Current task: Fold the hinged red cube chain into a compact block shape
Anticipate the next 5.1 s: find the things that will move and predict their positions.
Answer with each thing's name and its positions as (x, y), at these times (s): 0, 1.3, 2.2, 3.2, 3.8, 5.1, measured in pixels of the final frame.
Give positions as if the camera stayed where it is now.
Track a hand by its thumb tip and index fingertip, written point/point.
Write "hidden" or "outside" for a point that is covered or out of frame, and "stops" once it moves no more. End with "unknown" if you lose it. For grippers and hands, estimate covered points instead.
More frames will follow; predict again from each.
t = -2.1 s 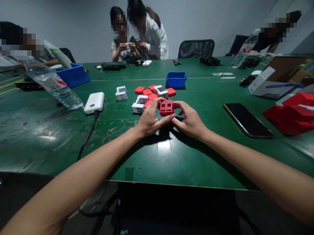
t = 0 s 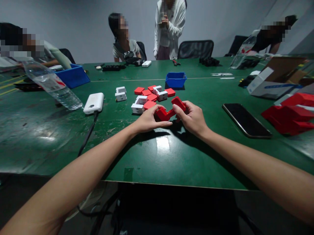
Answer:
red U-shaped plastic base: (170, 112) (169, 111) (170, 111) (166, 104) (175, 116) (164, 109)
left hand: (172, 123)/(167, 112) (173, 121)/(164, 105) (168, 119)/(171, 102) (161, 108)/(162, 95) (170, 119)/(176, 106) (167, 110)/(164, 104)
right hand: (172, 106)/(175, 109) (174, 104)/(172, 112) (174, 108)/(177, 107) (170, 115)/(171, 104) (171, 117)/(174, 106) (166, 123)/(165, 107)

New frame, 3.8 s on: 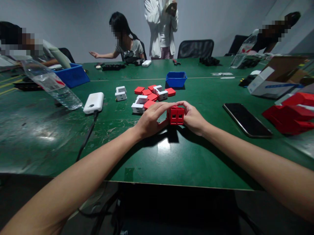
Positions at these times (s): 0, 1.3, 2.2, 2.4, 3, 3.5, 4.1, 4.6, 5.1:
red U-shaped plastic base: (176, 116) (165, 109) (163, 105) (164, 105) (165, 106) (164, 106) (165, 106) (164, 111) (165, 112)
left hand: (171, 119)/(177, 105) (168, 109)/(164, 104) (167, 108)/(160, 97) (165, 108)/(158, 101) (168, 107)/(157, 108) (166, 111)/(157, 106) (167, 109)/(161, 102) (165, 108)/(164, 104) (160, 110)/(163, 105)
right hand: (172, 117)/(175, 106) (167, 122)/(166, 106) (167, 120)/(170, 103) (169, 115)/(176, 98) (170, 116)/(176, 95) (173, 116)/(173, 98) (169, 113)/(176, 101) (165, 116)/(166, 113) (163, 122)/(168, 114)

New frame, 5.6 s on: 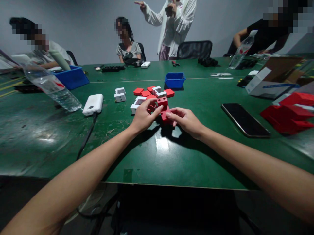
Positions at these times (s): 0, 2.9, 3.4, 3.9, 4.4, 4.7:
flat red plug-in block: hidden hidden hidden hidden (179, 121) (176, 106)

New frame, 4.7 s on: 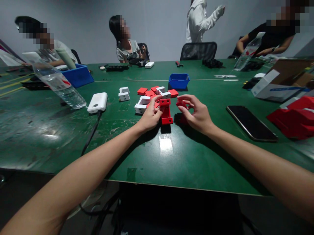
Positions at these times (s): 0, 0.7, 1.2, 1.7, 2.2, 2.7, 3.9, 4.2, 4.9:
flat red plug-in block: (182, 106) (185, 108) (185, 112) (185, 112) (185, 111) (188, 111) (186, 110) (183, 110) (182, 108)
left hand: (166, 110)/(164, 99) (177, 128)/(168, 101) stops
right hand: (179, 107)/(179, 99) (181, 114)/(182, 104) (179, 117)/(178, 109) (178, 119)/(178, 110) (178, 116)/(179, 110) (179, 117)/(183, 108) (182, 116)/(180, 102) (183, 113)/(182, 100) (181, 112)/(183, 106)

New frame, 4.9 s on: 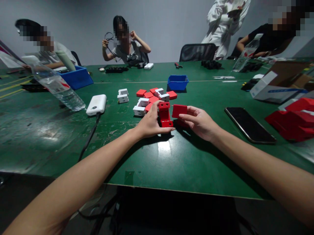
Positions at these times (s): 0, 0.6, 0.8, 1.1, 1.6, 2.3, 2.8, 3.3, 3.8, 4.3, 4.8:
flat red plug-in block: (180, 112) (181, 112) (181, 112) (182, 112) (183, 111) (186, 114) (187, 114) (188, 111) (186, 111) (185, 109) (182, 108)
right hand: (178, 116)/(181, 109) (179, 118)/(185, 111) (180, 119)/(184, 109) (183, 111)/(185, 108) (180, 114)/(184, 104) (182, 118)/(184, 110) (182, 121)/(187, 110) (181, 119)/(182, 111) (177, 116)/(181, 111) (178, 114)/(180, 112) (181, 109)/(180, 112)

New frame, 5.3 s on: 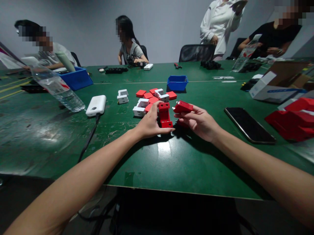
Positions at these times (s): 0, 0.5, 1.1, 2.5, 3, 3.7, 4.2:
flat red plug-in block: (184, 108) (180, 110) (184, 112) (185, 111) (188, 113) (184, 114) (181, 110)
right hand: (181, 116)/(180, 106) (181, 113)/(180, 103) (182, 117)/(184, 109) (183, 108)/(183, 107) (181, 111)/(184, 111) (175, 121)/(175, 111) (184, 103)/(178, 110)

